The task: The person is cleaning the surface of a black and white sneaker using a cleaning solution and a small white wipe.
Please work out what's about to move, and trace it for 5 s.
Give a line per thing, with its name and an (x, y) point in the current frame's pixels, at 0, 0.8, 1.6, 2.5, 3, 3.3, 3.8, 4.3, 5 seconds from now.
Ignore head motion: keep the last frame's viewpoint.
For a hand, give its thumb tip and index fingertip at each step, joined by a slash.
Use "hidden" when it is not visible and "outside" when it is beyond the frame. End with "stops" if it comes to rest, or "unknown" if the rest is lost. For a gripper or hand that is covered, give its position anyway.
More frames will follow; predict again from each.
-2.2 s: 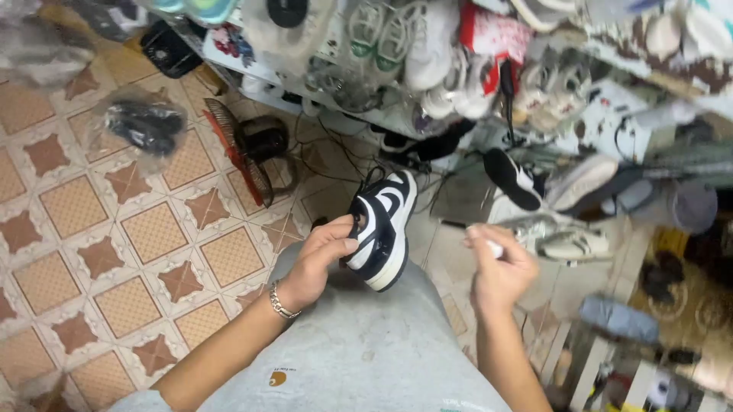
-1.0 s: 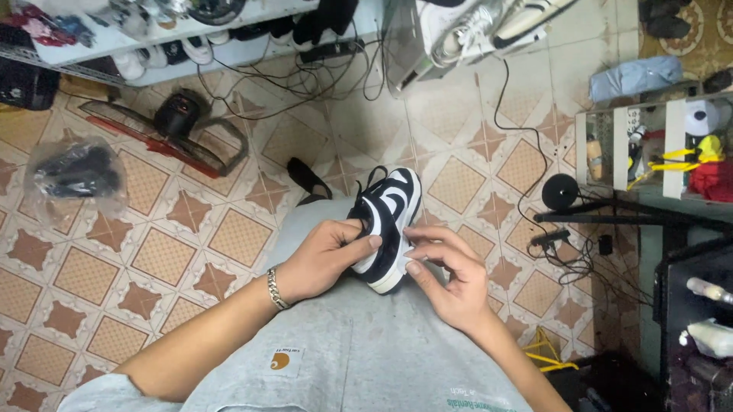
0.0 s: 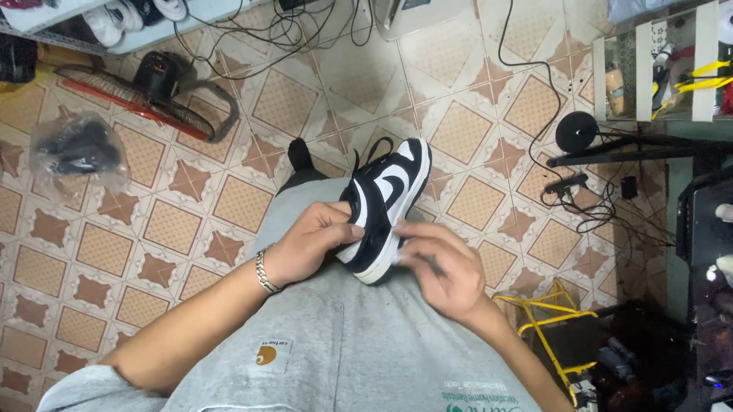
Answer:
black and white sneaker: (385, 211) (350, 208) (338, 206) stops
small white wipe: (397, 254) (358, 257) (365, 239) (363, 240) (363, 240) (364, 239) (357, 245) (340, 261) (366, 237)
left hand: (365, 229)/(337, 254) (343, 215)/(320, 244) (336, 206)/(312, 236) (340, 210)/(320, 242) (340, 212)/(321, 244) (340, 209)/(322, 243) stops
right hand: (397, 255)/(398, 252) (358, 255)/(357, 257) (364, 237)/(363, 239) (368, 243)/(365, 249) (372, 244)/(369, 252) (369, 237)/(367, 244) (356, 241)/(357, 246) (343, 253)/(342, 259) (371, 234)/(370, 239)

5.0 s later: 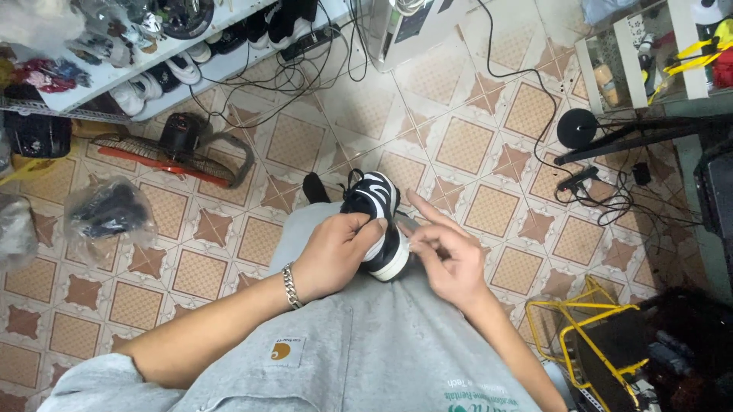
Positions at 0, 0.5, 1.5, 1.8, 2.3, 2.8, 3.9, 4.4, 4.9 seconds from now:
black and white sneaker: (376, 224) (375, 219) (373, 226) (409, 202) (420, 209) (404, 210) (372, 207) stops
small white wipe: (408, 245) (406, 238) (423, 226) (451, 200) (468, 194) (437, 201) (395, 252) (394, 245) (415, 232)
left hand: (377, 220)/(366, 253) (368, 251)/(360, 249) (390, 190)/(368, 222) (437, 126)/(417, 169) (436, 158)/(432, 183) (419, 158)/(398, 190) (379, 161)/(364, 171) (373, 170)/(356, 177) (371, 172)/(342, 175)
right hand: (412, 241)/(412, 247) (411, 232)/(407, 236) (422, 220)/(422, 227) (456, 191)/(457, 199) (469, 186)/(472, 188) (439, 197)/(442, 197) (396, 250)/(399, 255) (395, 244)/(396, 247) (414, 227)/(415, 231)

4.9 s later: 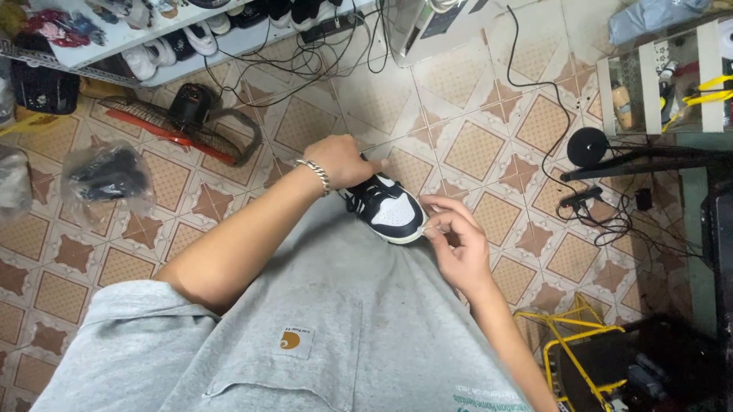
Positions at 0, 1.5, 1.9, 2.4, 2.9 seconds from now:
black and white sneaker: (381, 204) (352, 203) (341, 190) (305, 182) (295, 183)
small white wipe: (427, 230) (412, 214) (409, 195) (343, 198) (332, 207)
left hand: (388, 164)/(357, 163) (353, 185)/(314, 188) (335, 173)/(298, 181) (299, 165)/(265, 171) (291, 168)/(259, 168)
right hand: (427, 224)/(427, 228) (413, 207)/(411, 213) (417, 186)/(414, 189) (340, 195)/(343, 196) (328, 203)/(330, 205)

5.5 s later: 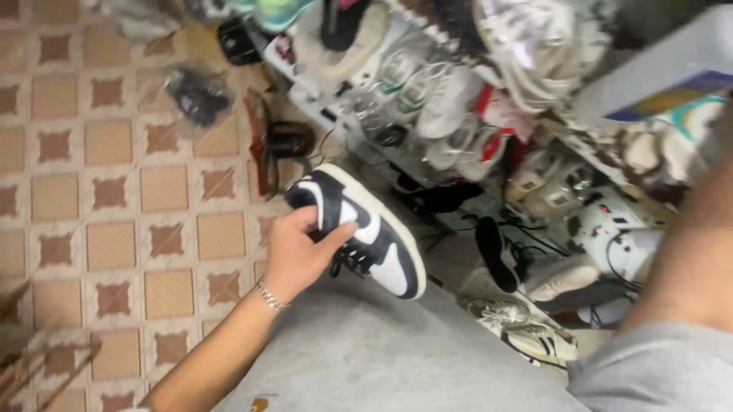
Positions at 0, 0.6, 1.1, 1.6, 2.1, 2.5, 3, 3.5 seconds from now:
black and white sneaker: (359, 232) (334, 263) (316, 247) (303, 234) (302, 236) (306, 247) (315, 265) (320, 277)
crumpled white wipe: hidden (624, 310) (370, 290) (357, 288) (359, 285) (352, 303) (346, 321) (364, 326)
left hand: (352, 222)/(338, 227) (344, 233)/(301, 226) (329, 221)/(300, 213) (312, 206)/(287, 197) (313, 207)/(286, 201) (317, 221)/(290, 213) (329, 239)/(301, 229) (336, 245)/(315, 233)
right hand: (660, 172)/(663, 168) (629, 319)/(628, 306) (350, 290)/(383, 283) (347, 285)/(366, 269) (344, 280)/(364, 275) (335, 285)/(343, 283) (331, 300)/(335, 299) (346, 309)/(356, 305)

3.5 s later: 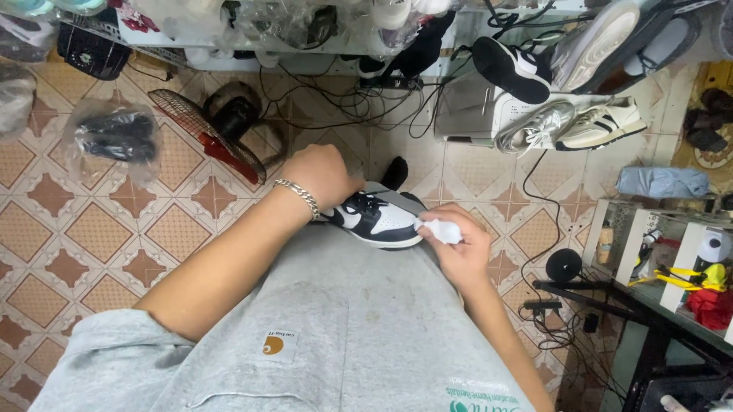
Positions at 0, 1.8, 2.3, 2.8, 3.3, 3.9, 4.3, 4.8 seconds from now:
black and white sneaker: (370, 217) (348, 168) (380, 193) (389, 154) (413, 155) (418, 193) (406, 217) (407, 222)
crumpled white wipe: (442, 231) outside (485, 128) (474, 160) (493, 181) (535, 135) (482, 183) (494, 172)
left hand: (362, 180)/(334, 182) (335, 167)/(324, 175) (370, 204)/(346, 208) (373, 173)/(376, 161) (399, 149)/(394, 163) (435, 161)/(400, 188) (427, 164)/(402, 201) (432, 170)/(406, 208)
right hand: (415, 228)/(421, 219) outside (485, 135)/(486, 116) (476, 161)/(475, 157) (485, 189)/(502, 156) (528, 143)/(540, 125) (476, 178)/(473, 179) (490, 169)/(485, 177)

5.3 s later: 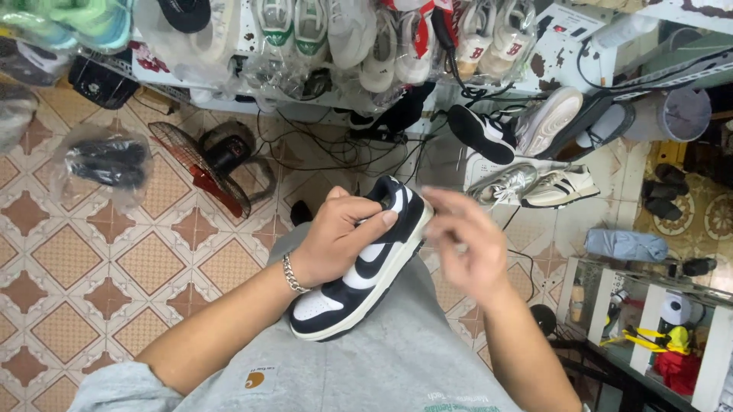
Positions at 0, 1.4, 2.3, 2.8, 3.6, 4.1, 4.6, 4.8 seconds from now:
black and white sneaker: (362, 261) (411, 220) (363, 275) (352, 270) (404, 213) (400, 198) (402, 235) (389, 243)
crumpled white wipe: (428, 232) hidden (409, 264) (402, 261) (431, 203) (449, 211) (499, 199) (490, 207)
left hand: (390, 212)/(365, 247) (415, 244)/(379, 252) (403, 266)/(373, 278) (395, 262)/(366, 274) (391, 280)/(401, 279) (384, 264)/(374, 269) (355, 249)/(353, 257) (352, 243)/(345, 269)
right hand: (432, 222)/(429, 230) (457, 188)/(458, 193) (427, 251)/(421, 257) (417, 248)/(412, 255) (432, 206)/(423, 196) (453, 216)/(451, 211) (497, 198)/(487, 197) (499, 209)/(488, 213)

